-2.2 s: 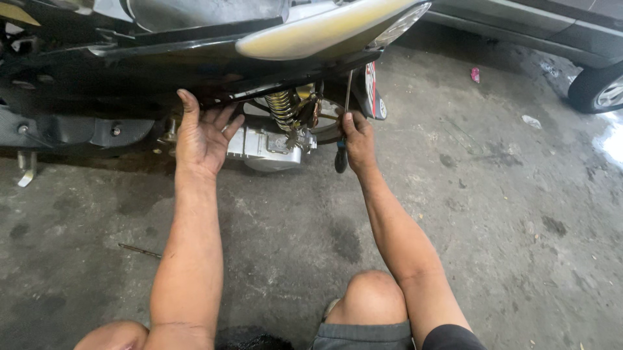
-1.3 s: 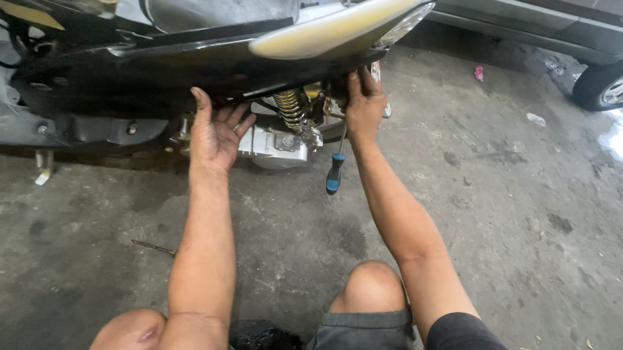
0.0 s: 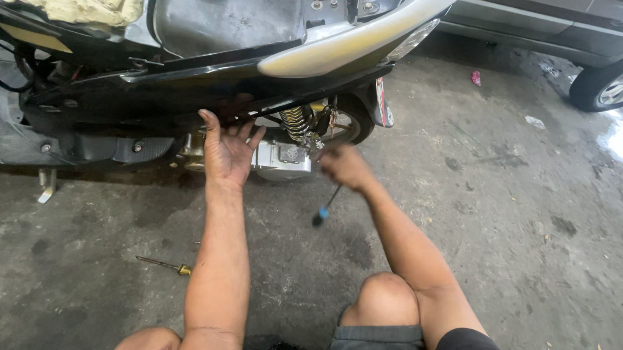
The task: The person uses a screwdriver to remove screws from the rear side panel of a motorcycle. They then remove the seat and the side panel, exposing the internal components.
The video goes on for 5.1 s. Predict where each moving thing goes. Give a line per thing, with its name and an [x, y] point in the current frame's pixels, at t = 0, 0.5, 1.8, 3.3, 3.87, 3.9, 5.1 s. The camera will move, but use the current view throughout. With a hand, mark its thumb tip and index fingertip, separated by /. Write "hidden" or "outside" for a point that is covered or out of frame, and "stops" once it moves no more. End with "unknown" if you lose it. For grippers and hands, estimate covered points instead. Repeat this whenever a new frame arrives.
black motorcycle side panel: [209, 92] [214, 96] [216, 94] [224, 104] [231, 111] [233, 111] [265, 119]
blue-handled screwdriver: [331, 201] [305, 291] [247, 277] stops
left hand: [202, 116]/[231, 99] [203, 118]/[235, 101] [214, 128]/[226, 107] [128, 119]/[115, 148] [139, 140]/[121, 158] [139, 137]/[121, 158] [150, 163]/[157, 167]
right hand: [322, 162]/[320, 160] [255, 255]/[255, 251] [409, 45]/[434, 24] [398, 41]/[402, 41] [409, 41]/[426, 31] [415, 36]/[428, 29] [433, 11]/outside

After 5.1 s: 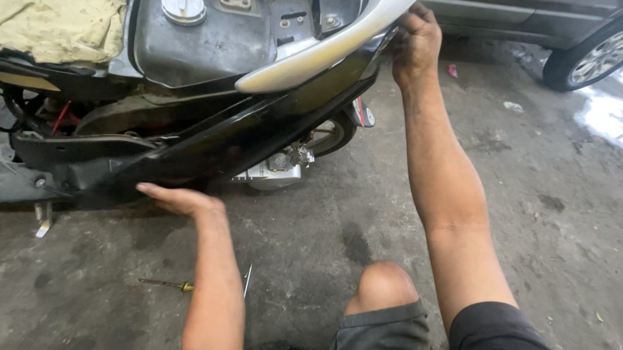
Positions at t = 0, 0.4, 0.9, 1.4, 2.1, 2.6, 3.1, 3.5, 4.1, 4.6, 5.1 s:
black motorcycle side panel: [251, 131] [257, 134] [278, 144] [253, 150] [274, 145] [265, 150] [227, 161] [264, 142] [293, 169] [296, 203] [310, 225]
left hand: [140, 187]/[148, 191] [158, 195]/[162, 196] [182, 205]/[197, 207] [147, 202]/[153, 204] [168, 213]/[179, 210] [162, 217]/[179, 197] [108, 233]/[111, 219] [144, 222]/[156, 194] [173, 229]/[194, 192] [208, 217]/[226, 198] [258, 216]/[270, 211]
right hand: [401, 13]/outside [412, 1]/[412, 3] [413, 4]/[413, 1] [415, 6]/[410, 8] [417, 8]/[413, 18] [416, 4]/[409, 18] [408, 11]/[403, 25] [398, 8]/[399, 6] [423, 52]/[425, 45] [427, 157]/[420, 158] [389, 189]/[395, 183]

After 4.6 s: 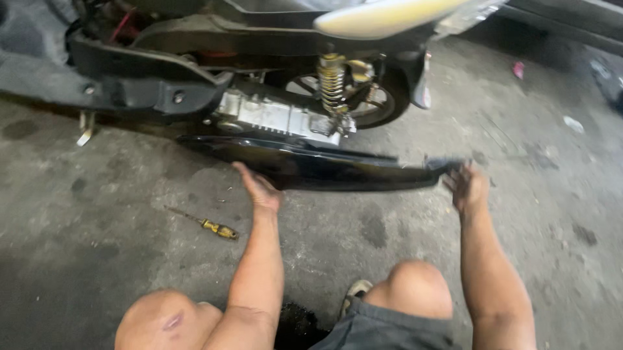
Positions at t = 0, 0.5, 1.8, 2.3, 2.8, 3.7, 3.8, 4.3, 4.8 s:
black motorcycle side panel: [326, 167] [331, 196] [380, 203] [383, 213] stops
blue-handled screwdriver: [268, 226] [268, 226] [268, 226] [268, 226] [204, 187] [178, 157] [180, 155] [192, 162] [188, 147]
left hand: [233, 163]/[253, 152] [279, 177]/[291, 177] [191, 124]/[181, 135] [189, 110]/[167, 77] [158, 106]/[165, 116] [180, 113]/[188, 109] [180, 112]/[188, 107] [186, 107]/[201, 100] [201, 115]/[204, 116]
right hand: [465, 159]/[458, 159] [415, 184]/[422, 180] [351, 163]/[354, 156] [251, 236]/[265, 241] [238, 181]/[243, 176] [228, 153]/[224, 147] [227, 153]/[223, 148] [227, 152]/[225, 147] [227, 147]/[225, 140]

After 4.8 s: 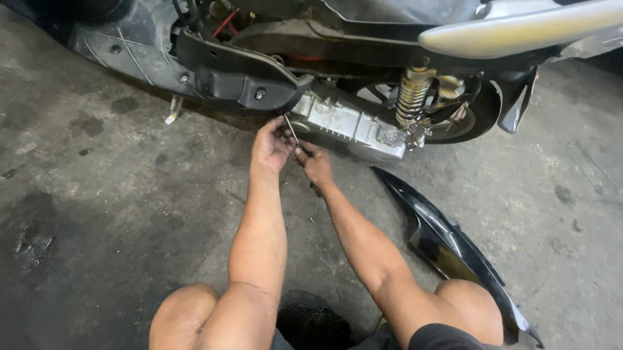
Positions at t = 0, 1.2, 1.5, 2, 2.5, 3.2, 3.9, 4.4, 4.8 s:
right hand: [296, 149]/[295, 142] [295, 148]/[295, 137] [295, 147]/[295, 135] [295, 145]/[295, 133] [295, 144]/[295, 133] [295, 145]/[296, 134] [298, 177]/[302, 161] [301, 175]/[302, 160] [300, 172]/[303, 154]

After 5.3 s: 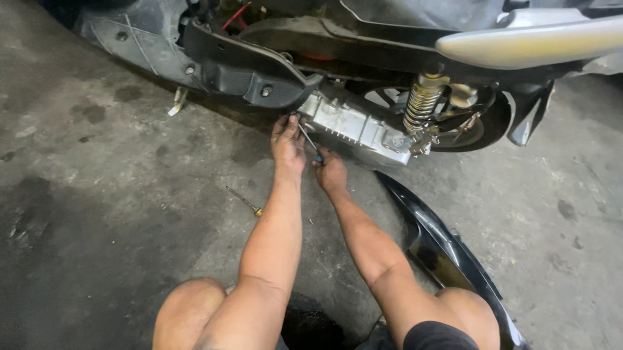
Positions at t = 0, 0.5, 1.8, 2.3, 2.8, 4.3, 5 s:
blue-handled screwdriver: [315, 150] [316, 152] [307, 154] [304, 170] [305, 164] [309, 163] [303, 147]
left hand: [291, 119]/[285, 116] [297, 113]/[293, 112] [302, 117]/[300, 114] [281, 98]/[285, 114] [285, 98]/[286, 111] [281, 99]/[283, 111] [308, 140]/[307, 140]
right hand: [312, 162]/[315, 146] [314, 164]/[318, 147] [300, 131]/[300, 122] [297, 127]/[303, 112] [297, 120]/[302, 107] [294, 116]/[297, 107] [307, 156]/[311, 136]

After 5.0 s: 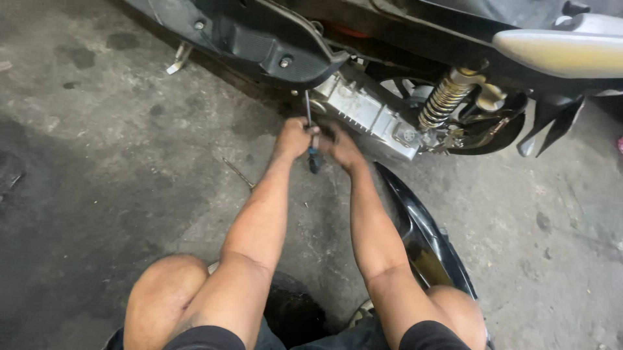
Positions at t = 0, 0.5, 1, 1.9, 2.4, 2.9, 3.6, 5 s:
blue-handled screwdriver: [311, 134] [318, 136] stops
left hand: [317, 128]/[315, 127] [320, 124]/[319, 124] [321, 119]/[320, 115] [317, 105]/[321, 105] [315, 96]/[318, 96] [309, 92]/[311, 90] [312, 96]/[310, 90] [313, 99]/[312, 92]
right hand: [313, 145]/[319, 123] [311, 162]/[325, 151] [311, 155]/[319, 143] [314, 132]/[316, 128] stops

